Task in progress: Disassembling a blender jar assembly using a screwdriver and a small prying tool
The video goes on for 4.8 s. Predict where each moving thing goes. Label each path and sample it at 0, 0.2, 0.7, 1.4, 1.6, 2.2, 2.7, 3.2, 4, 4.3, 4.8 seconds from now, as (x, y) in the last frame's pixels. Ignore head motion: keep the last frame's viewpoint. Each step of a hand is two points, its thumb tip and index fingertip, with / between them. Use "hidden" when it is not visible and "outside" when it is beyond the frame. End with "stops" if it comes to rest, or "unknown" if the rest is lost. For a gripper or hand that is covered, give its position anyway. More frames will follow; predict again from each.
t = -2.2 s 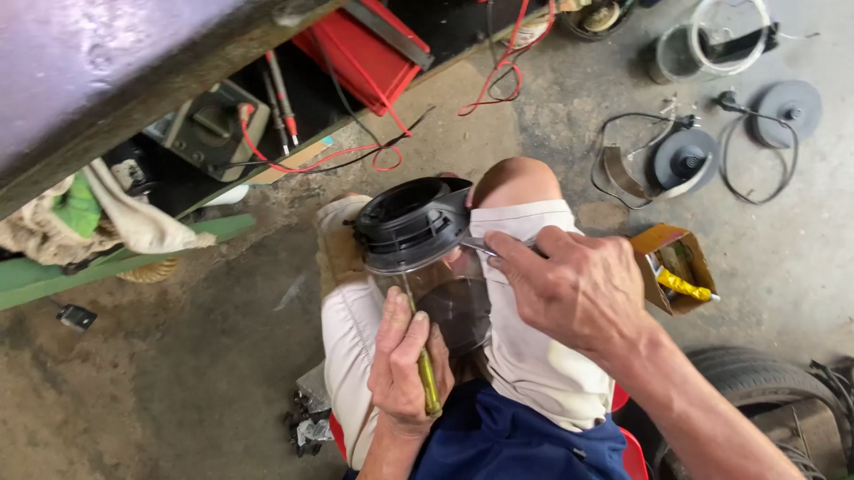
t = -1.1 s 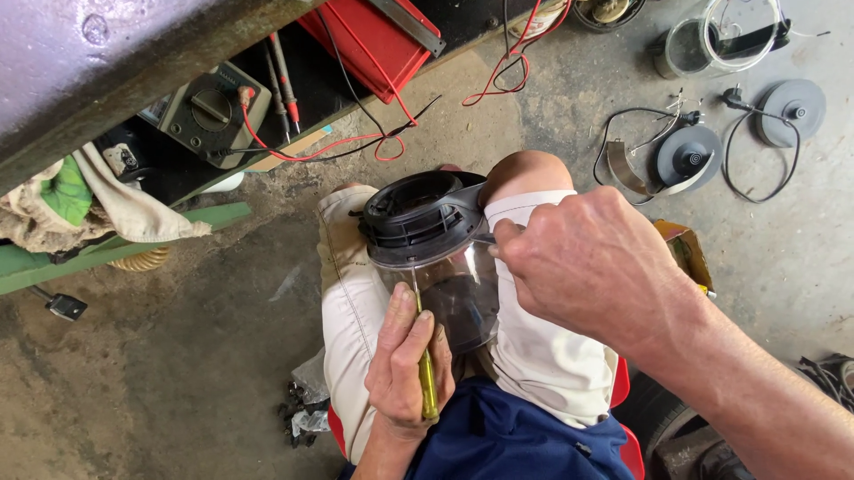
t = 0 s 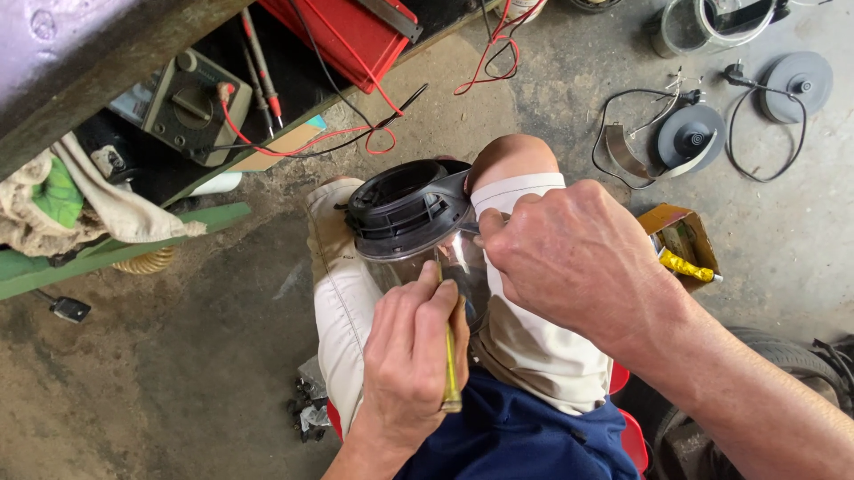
yellow-handled screwdriver: (448, 352) (476, 357) (484, 343) (484, 339) (485, 342) (482, 340) (481, 338) (480, 342) (471, 337) (471, 335) (479, 336)
small metal prying knife: (471, 228) (471, 228) (474, 229) (486, 239) (488, 244) (511, 244) (499, 237) (494, 235) (484, 232) (482, 235) (479, 239)
left hand: (459, 301)/(452, 287) (467, 298)/(462, 288) (472, 290)/(469, 286) (473, 291)/(471, 289) (476, 291)/(472, 289) (476, 289)/(471, 287) (476, 290)/(472, 287) (474, 295)/(470, 291) (468, 295)/(461, 292) (470, 292)/(462, 288) (469, 291)/(466, 282)
right hand: (516, 242)/(520, 243) (518, 247)/(518, 243) (521, 249)/(518, 240) (506, 268)/(516, 254) (521, 285)/(508, 240) (536, 276)/(519, 248) (521, 267)/(505, 240) (524, 264)/(500, 232) (522, 267)/(488, 232) (519, 277)/(490, 235) (491, 279)/(483, 242)

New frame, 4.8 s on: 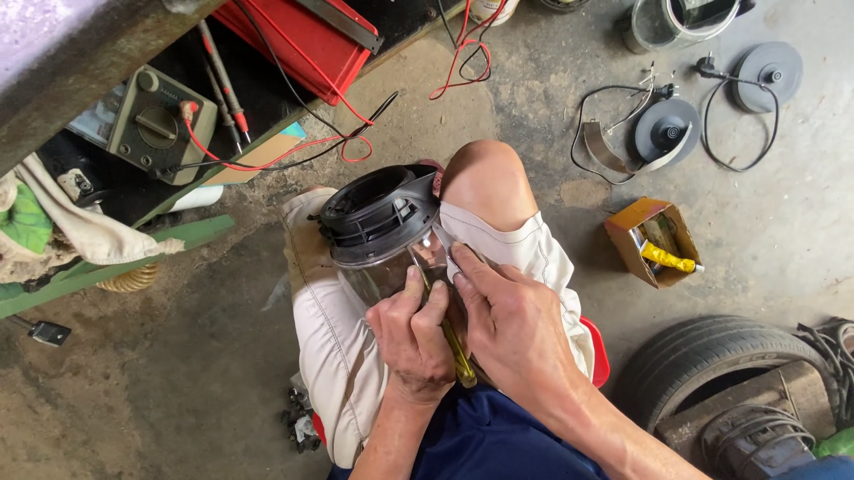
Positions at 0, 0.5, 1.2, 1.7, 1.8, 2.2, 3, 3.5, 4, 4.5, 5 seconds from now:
yellow-handled screwdriver: (451, 340) (454, 341) (468, 363) stops
small metal prying knife: (450, 244) (450, 240) (434, 281) (434, 260) (434, 261) (440, 267) (458, 260) (431, 280) (446, 264) stops
left hand: (440, 296)/(438, 287) (446, 299)/(442, 282) (451, 303)/(447, 299) (448, 301)/(448, 287) (446, 299)/(447, 287) (448, 303)/(450, 288) (446, 306)/(451, 288) (443, 307)/(451, 308) (442, 312)/(451, 306) (443, 311)/(446, 303) (437, 315)/(445, 307)
right hand: (463, 282)/(454, 247) (462, 272)/(448, 240) (472, 304)/(441, 276) (456, 272)/(441, 253) (458, 273)/(443, 258) (453, 278)/(440, 264) (460, 273)/(468, 261) (443, 286)/(470, 304) (443, 275)/(460, 263) (446, 276)/(468, 255) (445, 277)/(466, 252)

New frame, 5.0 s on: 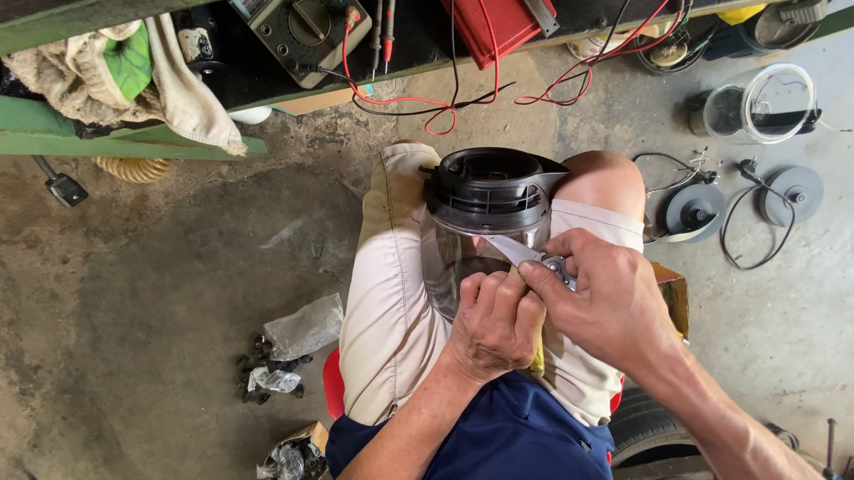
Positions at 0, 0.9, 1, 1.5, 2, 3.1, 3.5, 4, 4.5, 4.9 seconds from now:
clear glass jar with black plastic rim: (486, 235) (485, 236) (485, 237) (483, 240) (483, 242) (519, 251) (531, 250) stops
yellow-handled screwdriver: (538, 356) (533, 356) (532, 357) (512, 369) (430, 324) (538, 361) (551, 360) (543, 361) stops
small metal prying knife: (534, 260) (529, 260) (529, 261) (529, 263) (537, 265) (604, 284) (597, 284) (592, 283) (588, 285) (598, 293)
left hand: (526, 301)/(530, 297) (521, 302)/(524, 286) (522, 302)/(524, 289) (521, 312)/(532, 287) (465, 305)/(452, 275) (562, 307)/(555, 301) (571, 312)/(561, 301) (563, 315)/(555, 304) (559, 317)/(552, 306) (556, 318)/(550, 305)
right hand: (531, 270)/(548, 254) (527, 270)/(548, 258) (527, 271)/(546, 260) (523, 275)/(549, 260) (527, 280)/(553, 261) (601, 300)/(601, 284) (596, 297)/(594, 285) (592, 296)/(592, 287) (587, 299)/(587, 287) (597, 311)/(598, 285)

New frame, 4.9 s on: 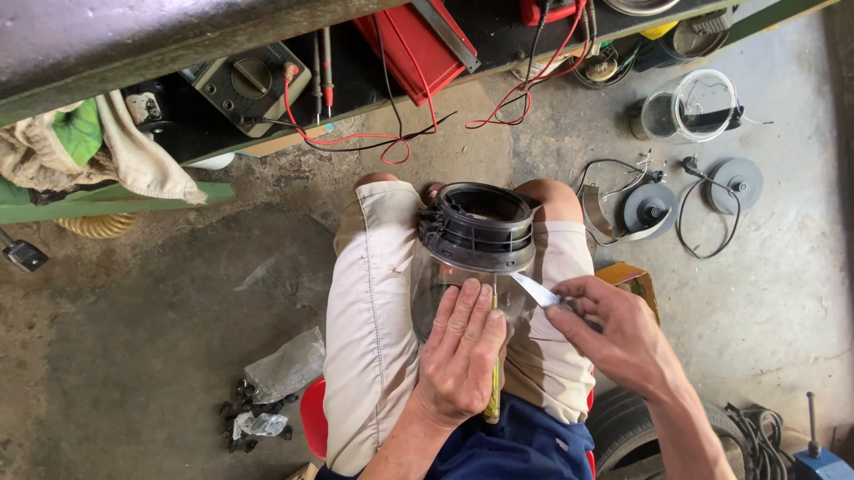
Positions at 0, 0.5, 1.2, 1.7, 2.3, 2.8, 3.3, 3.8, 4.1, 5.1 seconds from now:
yellow-handled screwdriver: (495, 369) (505, 383) (503, 389) (504, 394) (499, 406) (500, 386) stops
small metal prying knife: (550, 299) (515, 305) (488, 288) (488, 287) (491, 290) (503, 300) (504, 297) (501, 295) stops
left hand: (506, 327)/(498, 316) (505, 338)/(512, 317) (492, 338)/(502, 329) (485, 343)/(500, 336) (490, 345)/(499, 317) (502, 344)/(504, 318) (494, 342)/(498, 326) (503, 348)/(501, 327) (492, 347)/(496, 327) (492, 341)/(496, 325)
right hand: (550, 316)/(551, 291) (526, 327)/(523, 300) (498, 307)/(518, 318) (504, 320)/(517, 318) (501, 331)/(498, 298) (499, 309)/(511, 276) (499, 315)/(525, 295) (488, 303)/(525, 311) (489, 302)/(521, 303) (485, 299)/(521, 302)

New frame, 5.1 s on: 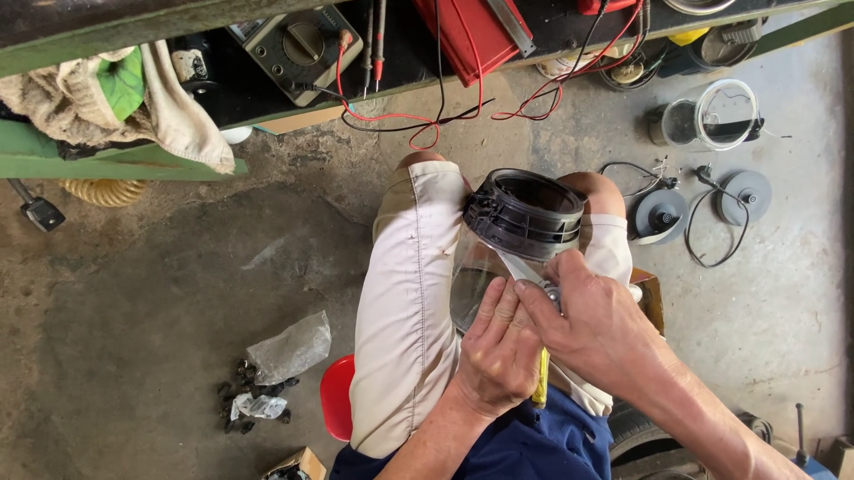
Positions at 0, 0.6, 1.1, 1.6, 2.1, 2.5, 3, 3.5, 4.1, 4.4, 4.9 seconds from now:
clear glass jar with black plastic rim: (512, 256) (514, 255) (513, 258) (513, 260) (514, 264) (507, 267) (501, 274) (509, 298) (485, 305) (504, 292) (511, 295)
yellow-handled screwdriver: (542, 373) (538, 377) (535, 380) (535, 383) (542, 362) (526, 396) (444, 183) (453, 233) (437, 227) (438, 235) (442, 250)
small metal prying knife: (536, 280) (532, 283) (529, 281) (527, 280) (572, 209) (529, 201) (558, 198) (562, 223) (521, 227) (580, 242) (558, 317)
left hand: (535, 328)/(535, 313) (527, 333)/(528, 314) (526, 330)/(529, 303) (523, 334)/(528, 303) (559, 326)/(546, 310) (557, 361)/(547, 327) (488, 158)/(504, 168) (497, 194)/(494, 213) (467, 201)/(462, 219) (470, 196)/(470, 220) (475, 213)/(468, 228)
right hand: (523, 287)/(558, 292) (518, 287)/(550, 285) (516, 286)/(555, 285) (512, 284)/(554, 287) (538, 227)/(555, 221) (491, 224)/(517, 213) (511, 240)/(517, 214) (527, 241)/(522, 223) (500, 222)/(484, 212) (566, 239)/(536, 237) (544, 331)/(557, 306)

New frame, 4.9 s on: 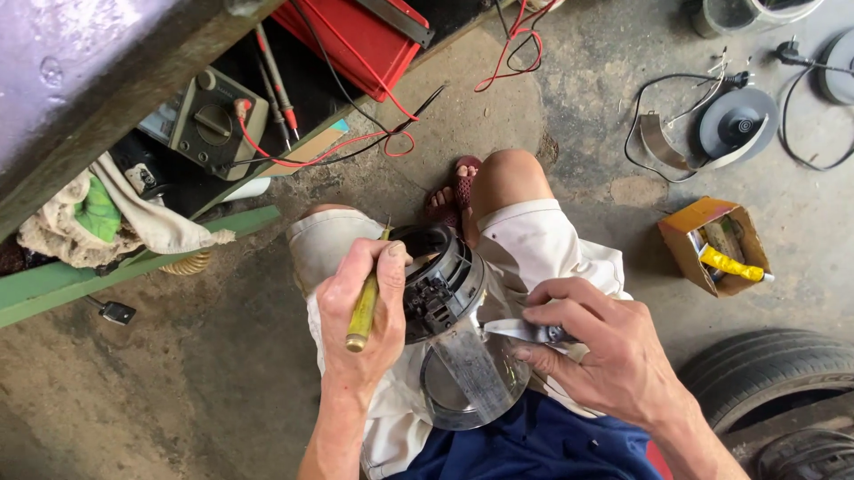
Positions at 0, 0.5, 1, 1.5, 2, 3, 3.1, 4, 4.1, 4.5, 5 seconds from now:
small metal prying knife: (532, 332) (521, 313) (510, 322) (508, 323) (510, 311) (497, 317) (497, 314) (514, 333) (513, 330) stops
left hand: (392, 253)/(400, 264) (398, 254)/(405, 266) (387, 256)/(399, 266) (380, 265)/(397, 273) (392, 259)/(403, 270) (388, 243)/(400, 258) (386, 242)/(400, 258) (389, 265)/(413, 278) (396, 264)/(413, 281) (394, 265)/(402, 280) (393, 263)/(403, 279)
right hand: (517, 351)/(531, 318) (512, 327)/(522, 305) (493, 334)/(510, 313) (495, 337)/(510, 323) (509, 328)/(515, 304) (488, 328)/(503, 306) (486, 327)/(503, 306) (512, 351)/(520, 328) (512, 350)/(518, 327) (498, 346)/(514, 328) (495, 342)/(513, 331)

